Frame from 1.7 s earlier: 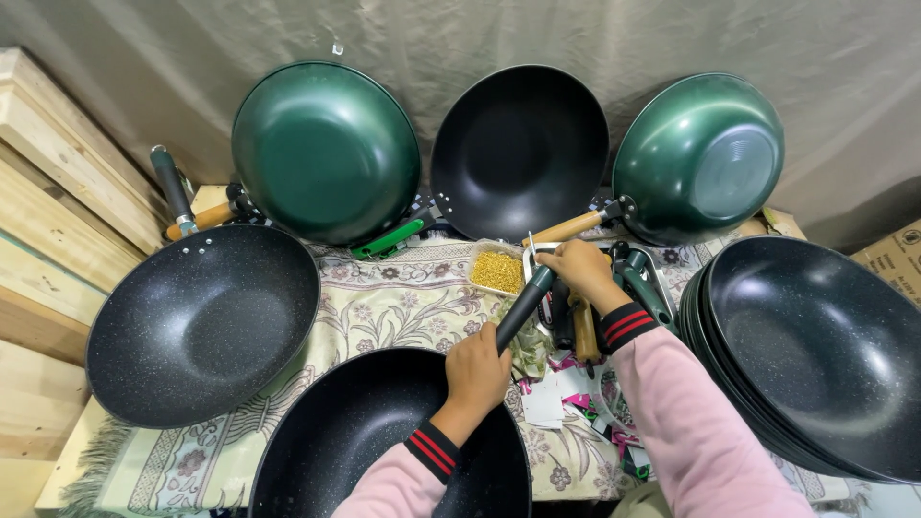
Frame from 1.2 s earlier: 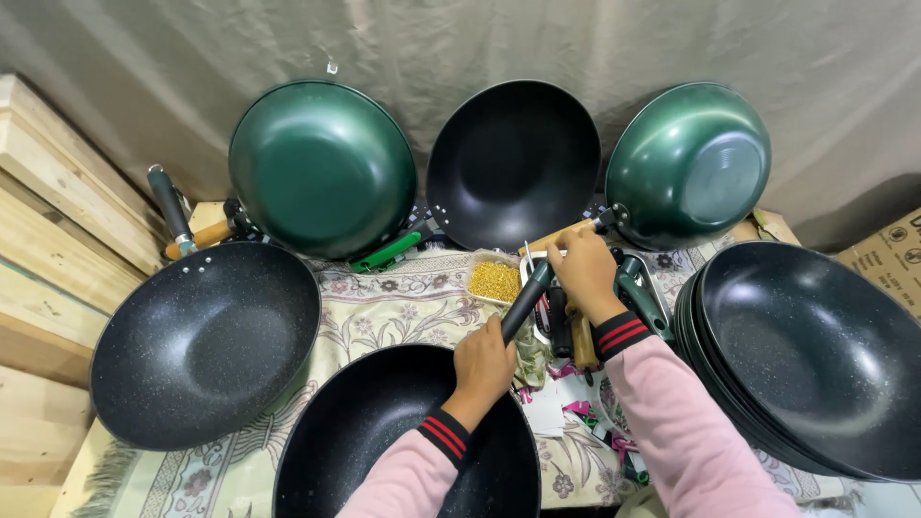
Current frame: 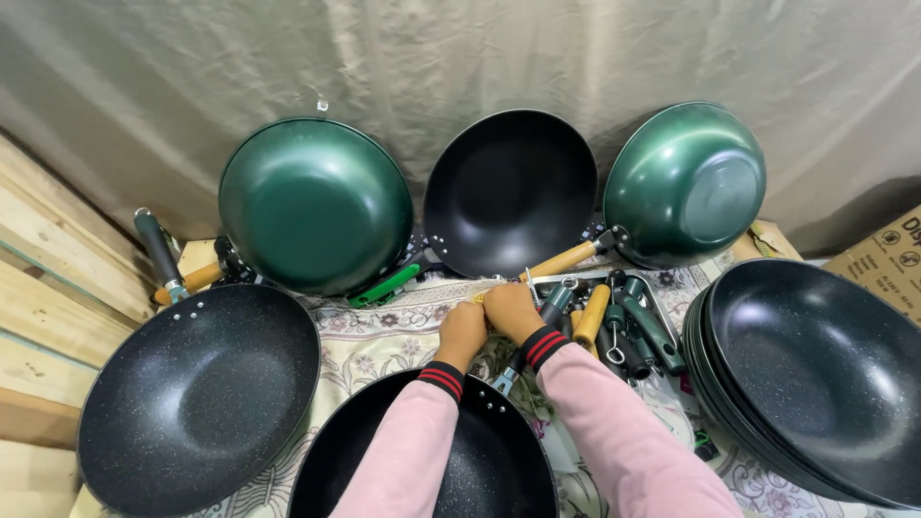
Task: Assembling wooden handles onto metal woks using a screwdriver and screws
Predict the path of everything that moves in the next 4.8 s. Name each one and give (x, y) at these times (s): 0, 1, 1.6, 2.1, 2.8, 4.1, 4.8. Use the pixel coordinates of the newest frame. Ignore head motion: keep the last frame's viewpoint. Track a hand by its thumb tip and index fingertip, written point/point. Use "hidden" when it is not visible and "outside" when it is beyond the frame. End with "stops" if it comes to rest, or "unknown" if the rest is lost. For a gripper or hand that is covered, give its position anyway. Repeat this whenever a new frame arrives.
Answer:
thin gold bead chain: hidden (502, 299) (531, 333) (526, 349) (540, 384) (556, 365) (555, 364)
left hand: (477, 320)/(477, 321) (506, 311)/(505, 294) (503, 340)/(493, 334) (501, 356)/(500, 354) (535, 381)/(532, 382) (568, 424)/(571, 408) (573, 439)/(554, 375)
right hand: (496, 301)/(498, 307) (509, 301)/(508, 300) (559, 341)/(557, 333) (556, 356)/(557, 347) (537, 401)/(522, 366) (564, 366)/(562, 365) (560, 360)/(556, 355)

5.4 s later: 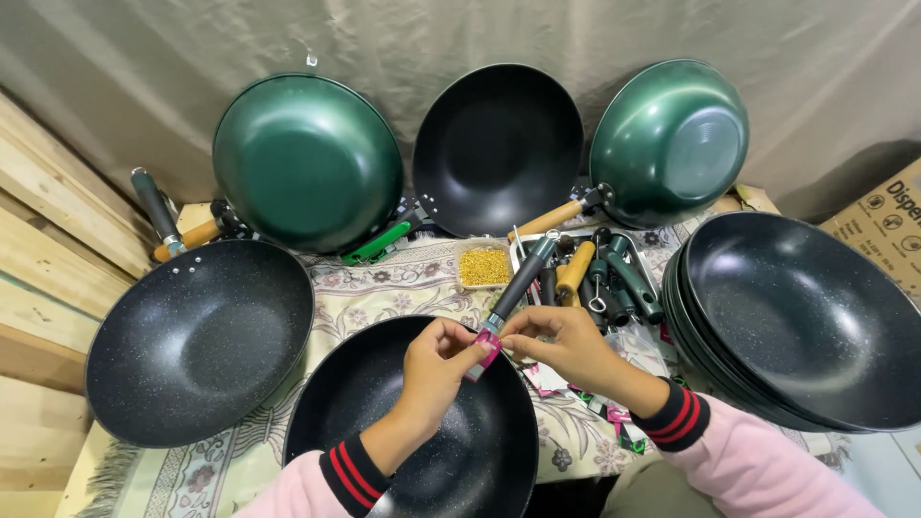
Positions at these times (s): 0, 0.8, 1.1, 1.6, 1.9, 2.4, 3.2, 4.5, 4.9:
pink and white paper tag: (484, 354) (493, 367) (494, 369) (493, 369) (494, 365) (490, 363) (486, 369) (494, 382) (497, 386)
left hand: (486, 347)/(473, 343) (497, 364)/(480, 343) (500, 367)/(481, 345) (500, 368)/(480, 345) (503, 366)/(487, 349) (483, 357)/(487, 347) (498, 350)/(502, 355) (501, 358)/(505, 363) (499, 360)/(503, 367)

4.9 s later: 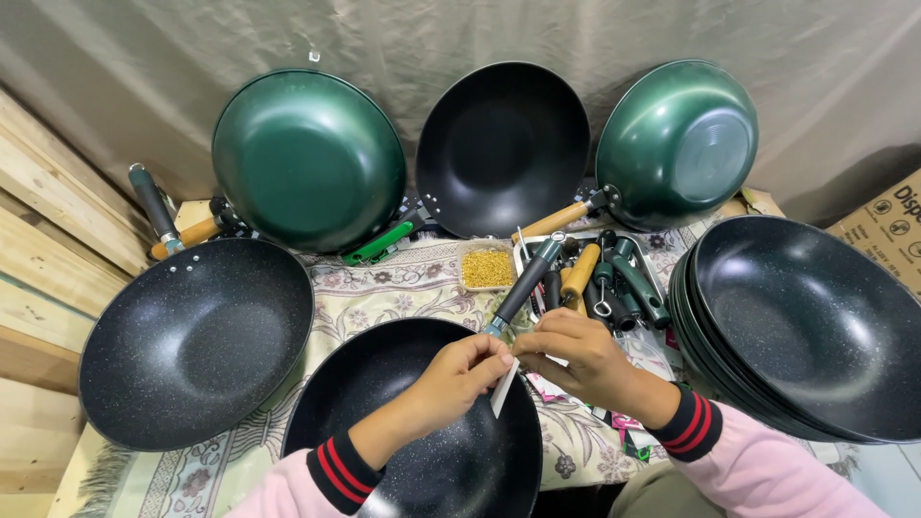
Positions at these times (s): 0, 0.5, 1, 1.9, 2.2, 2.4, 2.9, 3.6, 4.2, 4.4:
thin gold bead chain: (514, 350) (508, 344) (505, 337) (501, 344) (496, 336) (493, 333) (493, 327) (503, 327) (507, 337) (504, 341)
pink and white paper tag: (504, 387) (510, 373) (504, 359) (501, 363) (500, 354) (500, 349) (499, 345) (500, 343) (507, 351) (506, 362)
left hand: (506, 361)/(510, 368) (505, 355)/(498, 358) (489, 352)/(489, 347) (492, 348)/(485, 349) (483, 338)/(473, 330) (470, 332)/(459, 327) (461, 314)/(452, 321) (486, 329)/(474, 324) (491, 333)/(477, 325) (493, 334)/(481, 328)
right hand: (522, 362)/(518, 352) (519, 356)/(516, 341) (521, 347)/(517, 337) (518, 353)/(512, 345) (518, 353)/(510, 342) (519, 349)/(510, 338) (523, 334)/(511, 329) (524, 332)/(516, 319) (523, 336)/(516, 324) (514, 346)/(511, 330)

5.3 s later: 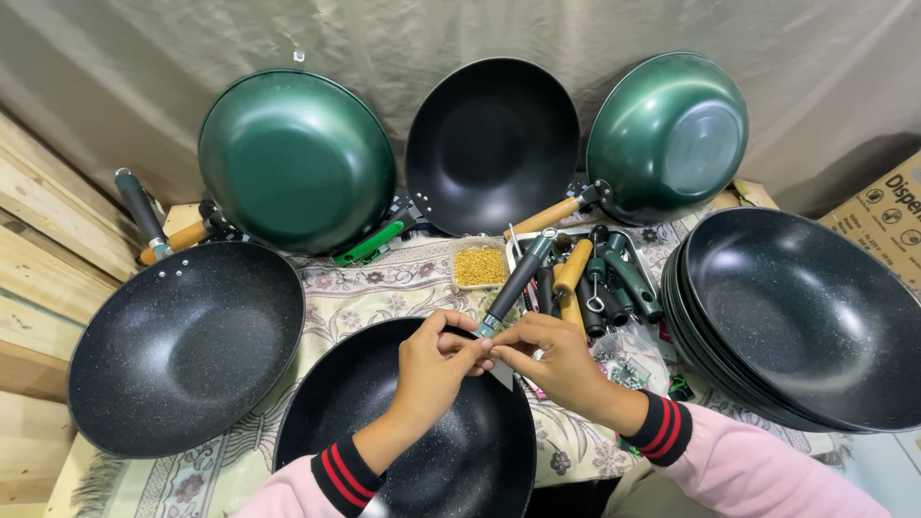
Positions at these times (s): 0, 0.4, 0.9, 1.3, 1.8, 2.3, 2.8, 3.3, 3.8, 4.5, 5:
thin gold bead chain: (489, 347) (521, 312) (575, 232) (565, 235) (554, 239) (548, 243) (548, 244) hidden hidden (550, 242) (547, 240)
pink and white paper tag: (502, 373) (521, 340) (549, 238) hidden hidden hidden hidden hidden hidden hidden hidden
left hand: (484, 345)/(475, 329) (496, 353)/(485, 334) (532, 290)/(526, 276) (560, 259)/(557, 230) (562, 258)/(557, 237) (551, 261)/(542, 242) (552, 254)/(547, 245) (552, 250)/(548, 246) (548, 247)/(544, 250) (545, 239)/(542, 243) (539, 234)/(538, 236)
right hand: (499, 352)/(493, 348) (530, 304)/(529, 298) (580, 232)/(583, 231) (566, 247)/(562, 243) (558, 239)/(554, 238) (551, 247)/(547, 246) (550, 245)/(547, 245) (551, 247)/(547, 246) (553, 247)/(549, 246) (559, 256)/(556, 245) (562, 258)/(557, 239)

